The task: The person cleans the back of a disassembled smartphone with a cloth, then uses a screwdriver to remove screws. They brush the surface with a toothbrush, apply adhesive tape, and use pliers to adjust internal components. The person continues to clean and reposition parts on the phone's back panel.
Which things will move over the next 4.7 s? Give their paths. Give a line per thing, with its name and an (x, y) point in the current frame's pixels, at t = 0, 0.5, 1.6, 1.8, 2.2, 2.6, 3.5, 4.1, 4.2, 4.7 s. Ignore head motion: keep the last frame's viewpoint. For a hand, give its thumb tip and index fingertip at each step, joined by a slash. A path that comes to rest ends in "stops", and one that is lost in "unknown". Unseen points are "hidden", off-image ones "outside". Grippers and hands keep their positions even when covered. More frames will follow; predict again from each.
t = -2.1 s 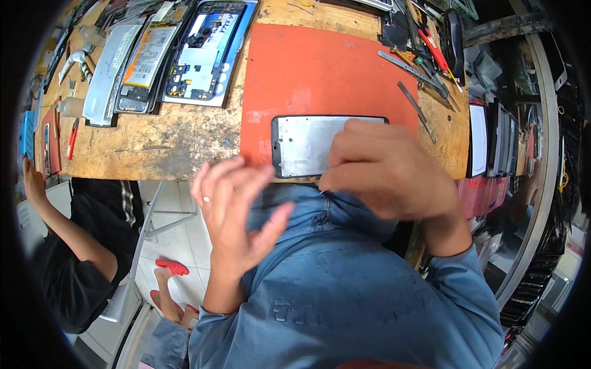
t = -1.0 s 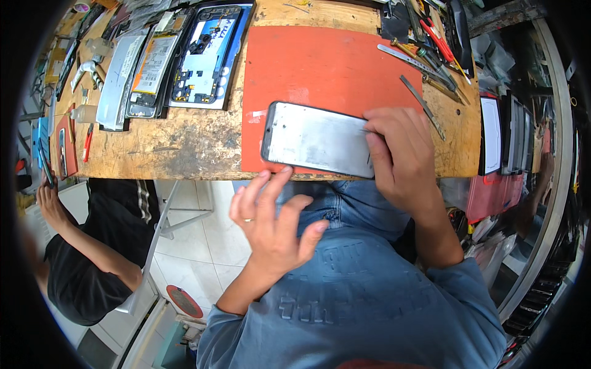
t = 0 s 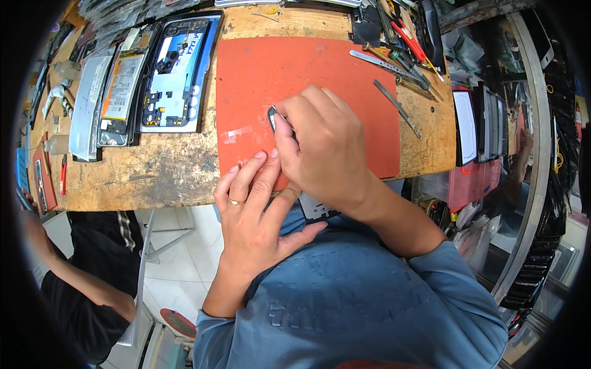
black and silver phone frame: (309, 201) (300, 146) (302, 176) (302, 179) (299, 173) (302, 148) (308, 156) (312, 152) (312, 152) (306, 176)
small razor blade: hidden hidden (277, 109) (276, 116) (273, 130) (286, 142) (314, 169) (293, 138) (290, 133) (273, 108)
left hand: (317, 223)/(295, 186) (320, 225)/(287, 191) (314, 226)/(286, 181) (313, 223)/(289, 184) (315, 222)/(268, 172) (319, 223)/(245, 152) (315, 228)/(303, 224) (296, 253)/(262, 240) (286, 241)/(263, 238) (318, 230)/(269, 173)
right hand: (281, 126)/(290, 122) (316, 179)/(311, 173) (282, 120)/(285, 113) (281, 128)/(284, 119) (292, 138)/(284, 128) (309, 197)/(309, 186) (325, 173)/(324, 167) (298, 231)/(288, 227) (289, 237)/(283, 234) (287, 121)/(282, 107)

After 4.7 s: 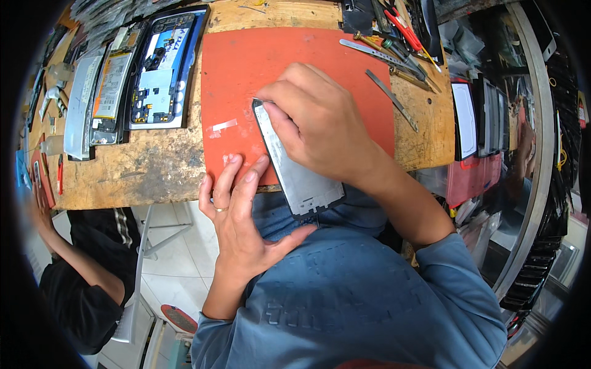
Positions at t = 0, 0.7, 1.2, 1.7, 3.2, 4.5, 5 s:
black and silver phone frame: (294, 171) (292, 173) (293, 173) (291, 173) (292, 162) (284, 163) (294, 170)
small razor blade: (260, 101) (261, 99) (263, 96) (256, 110) (274, 113) hidden hidden
left hand: (310, 226)/(255, 168) (306, 221)/(245, 159) (304, 220)/(253, 163) (301, 220)/(237, 157) (303, 237)/(266, 212) (302, 216)/(234, 151) (303, 215)/(221, 155)
right hand: (275, 114)/(268, 99) (272, 114)/(272, 99) (272, 114)/(272, 101) (274, 120)/(272, 116) (286, 128)/(282, 114) (293, 161)/(298, 154) (276, 128)/(275, 121)

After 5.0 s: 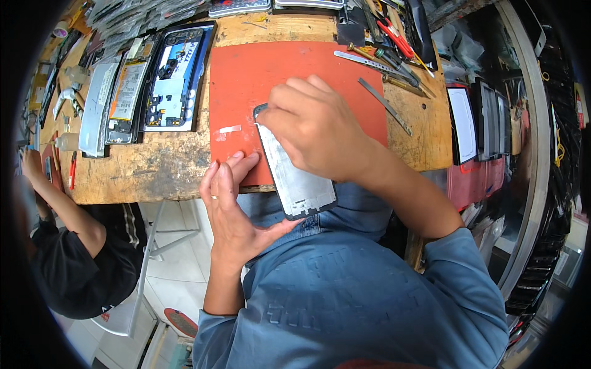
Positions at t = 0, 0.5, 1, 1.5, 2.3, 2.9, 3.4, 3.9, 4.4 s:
black and silver phone frame: (292, 173) (293, 152) (293, 152) (294, 139) (311, 116) (293, 124) (287, 135) (262, 169) (289, 126)
left hand: (302, 216)/(226, 156) (296, 220)/(248, 162) (282, 240)/(254, 240) (267, 189)/(235, 116) (274, 201)/(200, 139) (278, 199)/(189, 142) (288, 212)/(245, 173) (282, 206)/(230, 177) (278, 195)/(194, 148)
right hand: (276, 134)/(276, 128) (339, 206)/(326, 193) (339, 186)/(328, 180) (359, 153)/(353, 143) (257, 164)/(247, 153) (273, 191)/(262, 180) (295, 208)/(281, 204) (261, 160)/(259, 150) (280, 193)/(273, 185)

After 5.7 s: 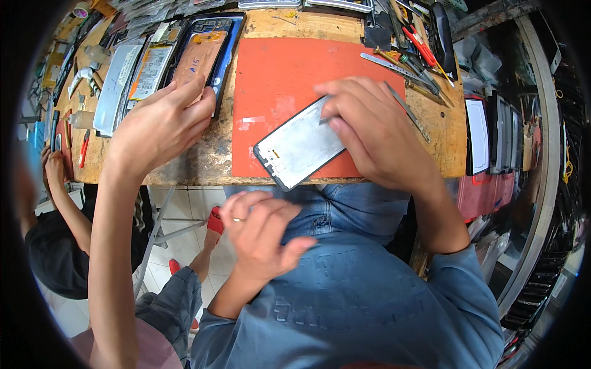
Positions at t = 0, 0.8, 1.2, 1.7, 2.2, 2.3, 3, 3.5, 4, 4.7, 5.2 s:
black and silver phone frame: (305, 143) (316, 148) (311, 161) (308, 132) (313, 141) (313, 141) (307, 158) (299, 159) (309, 140) (312, 144) (311, 151)
small razor blade: (324, 120) (325, 115) hidden hidden hidden hidden (282, 92) (280, 125) hidden hidden hidden
left hand: (320, 231)/(296, 208) (298, 202)/(276, 157) (314, 211)/(296, 162) (318, 215)/(241, 141) (308, 231)/(296, 221) (296, 221)/(283, 220) (313, 213)/(293, 165) (315, 209)/(233, 137) (323, 210)/(289, 156) (321, 234)/(303, 228) (324, 209)/(265, 148)
right hand: (337, 128)/(333, 118) (335, 124)/(331, 113) (295, 109)/(297, 103) (312, 180)/(313, 171) (324, 240)/(314, 231) (325, 211)/(315, 202) (293, 101)/(288, 91) (296, 138)/(292, 127) (315, 214)/(317, 203) (328, 235)/(323, 228) (300, 107)/(295, 99)

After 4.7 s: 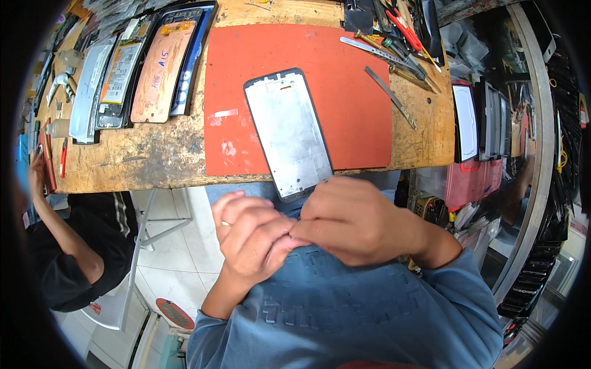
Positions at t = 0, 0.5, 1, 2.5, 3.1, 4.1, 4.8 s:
black and silver phone frame: (289, 135) (288, 142) (286, 134) (284, 134) (283, 129) hidden (278, 129)
black electric screwdriver tool: (428, 26) (428, 26) (428, 26) (396, 142) (368, 186) (361, 185) (360, 187)
left hand: (305, 231)/(285, 225) (306, 203)/(239, 143) (301, 204)/(267, 146) (225, 207)/(217, 203) (295, 204)/(263, 165) unknown
right hand: (312, 232)/(306, 225) (275, 96)/(269, 88) (303, 206)/(297, 194) (413, 159)/(394, 109) (373, 206)/(349, 175) (367, 205)/(344, 175) (366, 205)/(342, 175)

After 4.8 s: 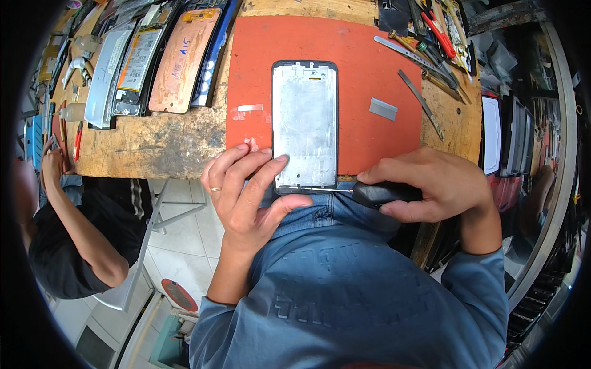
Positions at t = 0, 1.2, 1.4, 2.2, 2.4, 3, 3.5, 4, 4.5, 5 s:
small razor blade: (383, 109) (383, 109) (383, 109) (383, 109) (383, 109) (383, 109) (383, 109) (383, 109) (381, 108) (328, 72)
black electric screwdriver tool: (381, 194) (386, 217) (390, 241) (395, 291) (394, 300) (418, 176) (414, 181) (485, 37) (480, 37) (480, 37)
left hand: (312, 202)/(282, 161) (316, 230)/(296, 205) (311, 249)/(304, 242) (296, 316)/(284, 314) (296, 326)/(275, 324) (278, 229)/(268, 225) (278, 202)/(261, 206) (288, 228)/(265, 228) (281, 228)/(278, 228) (273, 154)/(272, 140)
right hand: (386, 213)/(365, 180) (388, 236)/(365, 202) (390, 259)/(372, 225) (416, 298)/(384, 291) (417, 300)/(382, 299) (411, 196)/(399, 161) (411, 201)/(396, 167) (473, 41)/(484, 24) (391, 99)/(396, 87) (339, 83)/(332, 71)

